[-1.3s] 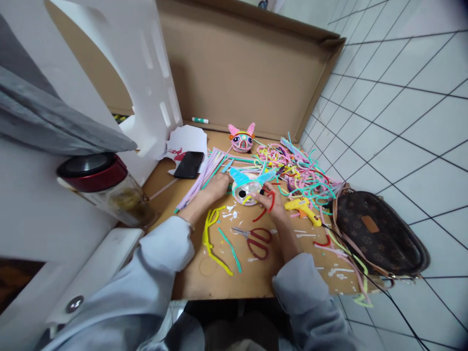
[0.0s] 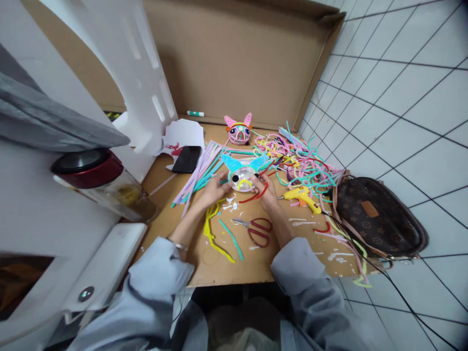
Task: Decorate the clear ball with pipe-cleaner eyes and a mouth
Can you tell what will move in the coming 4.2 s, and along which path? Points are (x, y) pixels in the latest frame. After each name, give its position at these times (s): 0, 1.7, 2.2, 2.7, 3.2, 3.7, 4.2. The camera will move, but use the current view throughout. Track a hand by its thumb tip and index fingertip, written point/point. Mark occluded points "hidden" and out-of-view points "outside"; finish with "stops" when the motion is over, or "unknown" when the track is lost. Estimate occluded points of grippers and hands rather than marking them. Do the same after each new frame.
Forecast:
red pipe cleaner: (261, 193) (273, 199) (259, 206) (256, 204) (257, 197) (227, 240) (239, 238)
left hand: (234, 184)/(235, 174) (226, 178)/(227, 176) (228, 178)/(231, 182) (230, 179)/(231, 191) (228, 179)/(231, 178) (231, 184)/(236, 190) (247, 212)/(249, 218)
right hand: (250, 176)/(252, 174) (254, 184)/(248, 179) (243, 190)/(236, 188) (235, 195)/(230, 196) (240, 192)/(237, 188) (226, 219)/(223, 234) (212, 234)/(209, 243)

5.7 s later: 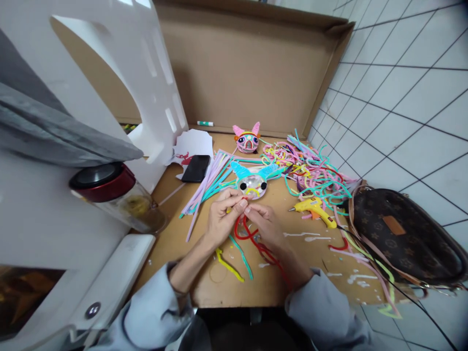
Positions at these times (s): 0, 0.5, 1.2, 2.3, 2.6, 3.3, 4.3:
red pipe cleaner: (246, 228) (243, 228) (240, 214) (222, 199) (208, 204) (253, 202) (267, 220)
red-handled scissors: (265, 252) (265, 252) (265, 252) (265, 252) (265, 252) (265, 252) (277, 255)
left hand: (247, 203)/(254, 199) (248, 203)/(253, 208) (226, 187)/(225, 191) (211, 192)/(204, 180) (250, 219)/(261, 209) (237, 204)/(240, 211) (260, 226)/(262, 232)
right hand: (244, 208)/(245, 222) (236, 217)/(231, 206) (242, 213)/(236, 226) (244, 207)/(239, 218) unknown

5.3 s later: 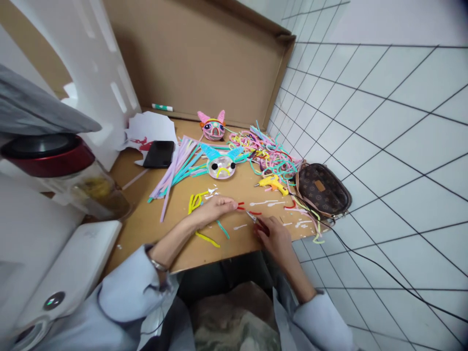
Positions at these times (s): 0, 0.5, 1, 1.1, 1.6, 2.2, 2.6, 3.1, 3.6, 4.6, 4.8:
red pipe cleaner: (240, 205) (217, 205) (227, 189) (230, 191) (228, 183) (216, 170) (221, 170) (214, 173) (219, 172) stops
red-handled scissors: (257, 222) (256, 216) (270, 209) stops
left hand: (241, 207)/(241, 213) (232, 191)/(229, 189) (215, 177)/(212, 179) (219, 180)/(215, 181) (214, 178)/(211, 181) (187, 161)/(202, 170) (209, 171)/(205, 177) (200, 165)/(197, 167) (195, 164)/(192, 167) (210, 171)/(214, 173) (212, 172)/(214, 174)
right hand: (259, 230)/(255, 221) (251, 226)/(245, 219) (256, 221)/(250, 217) (254, 218)/(247, 209) (233, 184)/(221, 192) (232, 159)/(223, 167) (236, 162)/(227, 169) (224, 174)/(216, 182) (234, 168)/(226, 177) (224, 176)/(220, 180) (225, 175)/(222, 179)

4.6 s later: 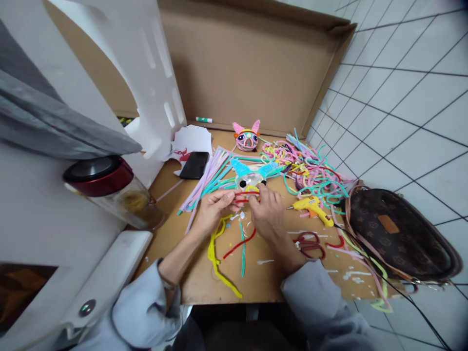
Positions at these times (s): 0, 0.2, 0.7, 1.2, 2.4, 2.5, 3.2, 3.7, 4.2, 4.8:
red pipe cleaner: (246, 195) (248, 195) (244, 191) (244, 194) (246, 196) (247, 195) (242, 208) (244, 207) (243, 209) (241, 210)
left hand: (236, 195)/(241, 194) (238, 196)/(241, 195) (233, 193)/(233, 202) (231, 191)/(228, 204) (230, 193)/(235, 195) (236, 195)/(237, 195) (242, 197)/(241, 203) (246, 199)/(242, 201) stops
right hand: (252, 197)/(248, 201) (253, 196)/(250, 199) (250, 200)/(249, 190) (257, 192)/(256, 201) (249, 198)/(246, 201) (249, 197)/(248, 200) (248, 201)/(244, 202) (250, 200)/(245, 198) (248, 201)/(242, 200) (246, 202)/(241, 203)

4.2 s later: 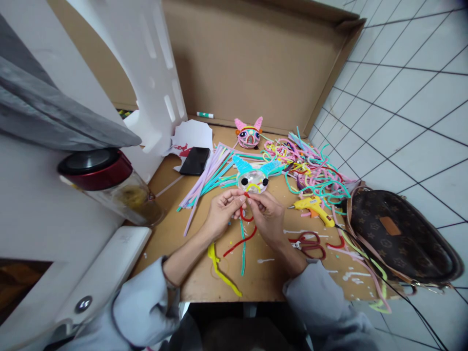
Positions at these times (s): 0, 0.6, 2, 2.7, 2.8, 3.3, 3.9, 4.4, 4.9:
red pipe cleaner: (245, 207) (242, 209) (242, 211) (234, 203) stops
yellow glue gun: (313, 207) (313, 207) (318, 205) (279, 176) (278, 179) (278, 182) stops
left hand: (247, 196)/(244, 196) (247, 198)/(244, 198) (250, 201)/(246, 202) (242, 190)/(238, 194) (243, 191)/(238, 194) (245, 194)/(237, 193) (244, 194)/(234, 197) stops
right hand: (250, 199)/(243, 198) (248, 200)/(242, 201) (325, 220)/(322, 211) (271, 184)/(280, 181) (269, 187)/(277, 183) (274, 190)/(279, 189) stops

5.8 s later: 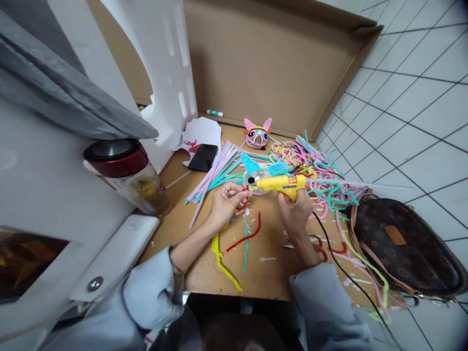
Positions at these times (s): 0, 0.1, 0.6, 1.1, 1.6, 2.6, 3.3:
yellow glue gun: (284, 184) (283, 185) (282, 185) (282, 185) (281, 185) (314, 211) (319, 212)
right hand: (282, 193)/(285, 192) (281, 193)/(284, 191) (281, 193)/(284, 190) (281, 193)/(284, 192) (280, 194)/(283, 193) (313, 216)/(319, 213) (254, 203)/(254, 193)

